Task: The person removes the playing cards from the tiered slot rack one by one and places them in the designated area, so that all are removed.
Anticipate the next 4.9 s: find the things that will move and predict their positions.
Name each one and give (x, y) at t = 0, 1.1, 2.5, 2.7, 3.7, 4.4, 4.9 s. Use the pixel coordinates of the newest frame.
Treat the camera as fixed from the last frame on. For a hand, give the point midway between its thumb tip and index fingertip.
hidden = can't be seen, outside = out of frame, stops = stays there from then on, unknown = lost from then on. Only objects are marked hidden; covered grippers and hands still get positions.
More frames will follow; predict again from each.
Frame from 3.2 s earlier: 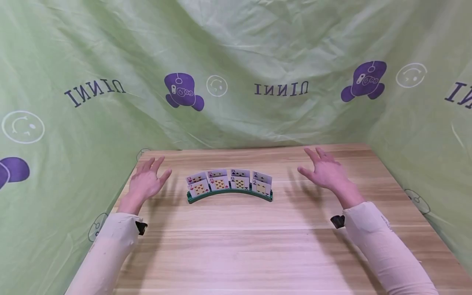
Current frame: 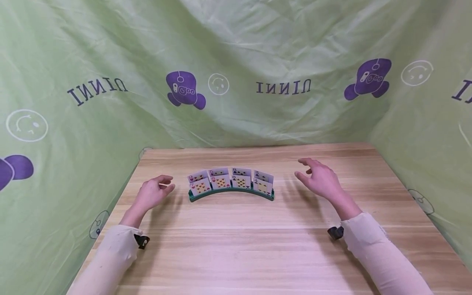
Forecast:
left hand: (171, 182) (176, 188) (183, 194) (184, 195) (187, 197) stops
right hand: (299, 166) (297, 170) (290, 178) (289, 179) (281, 186) (275, 188) (273, 189)

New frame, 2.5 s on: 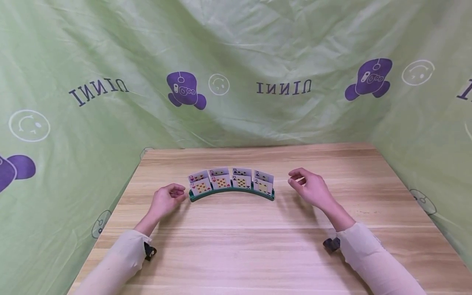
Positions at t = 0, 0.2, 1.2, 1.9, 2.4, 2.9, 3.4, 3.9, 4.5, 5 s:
four of clubs playing card: (263, 188) (263, 188) (263, 188) (263, 188) (263, 188) (262, 188) (263, 187) (266, 191) (272, 197) (279, 196)
right hand: (291, 178) (289, 180) (281, 186) (275, 188) (274, 189) (272, 189) (274, 187) (276, 185) (280, 186) (288, 185)

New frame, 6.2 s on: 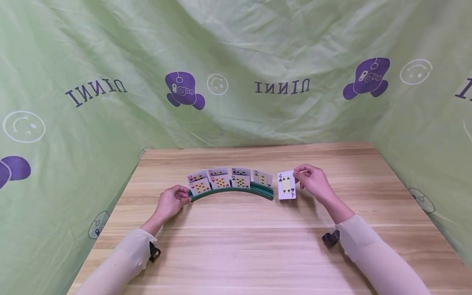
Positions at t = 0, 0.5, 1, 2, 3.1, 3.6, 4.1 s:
right hand: (296, 173) (294, 171) (292, 171) (296, 174) (292, 173) (287, 174) (286, 175)

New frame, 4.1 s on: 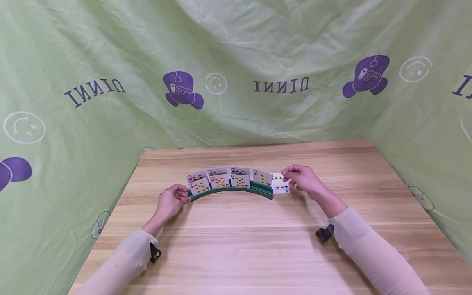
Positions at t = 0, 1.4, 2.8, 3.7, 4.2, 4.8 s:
three of clubs playing card: (262, 178) (262, 178) (262, 177) (265, 175) (268, 175) (271, 174)
right hand: (285, 174) (275, 177) (272, 177) (275, 170) (278, 167) (281, 165)

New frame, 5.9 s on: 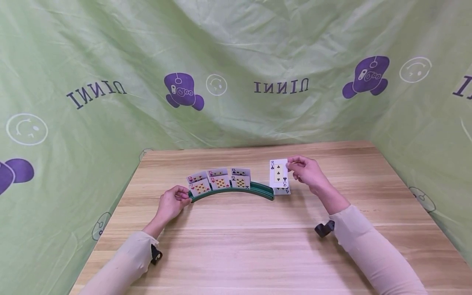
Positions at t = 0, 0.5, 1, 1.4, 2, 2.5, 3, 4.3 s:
three of clubs playing card: (279, 173) (284, 173) (289, 174) (293, 175) (297, 180) (296, 181) (300, 184) (300, 184)
right hand: (288, 164) (293, 163) (298, 165) (301, 166) (305, 169) (305, 171) (307, 170) (291, 169)

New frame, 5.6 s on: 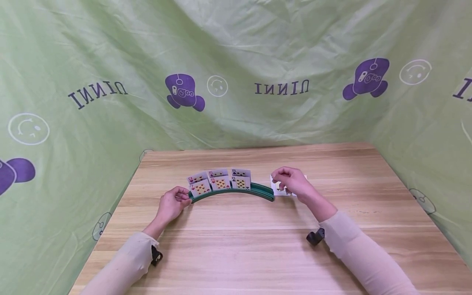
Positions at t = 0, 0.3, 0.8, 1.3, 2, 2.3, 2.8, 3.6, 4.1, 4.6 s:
ten of clubs playing card: (240, 184) (240, 184) (240, 184) (240, 184) (240, 184) (241, 184) (242, 183) (248, 187) (254, 188) (261, 185)
right hand: (274, 177) (269, 178) (263, 180) (257, 181) (251, 181) (249, 182) (250, 182) (255, 180) (262, 179) (270, 175)

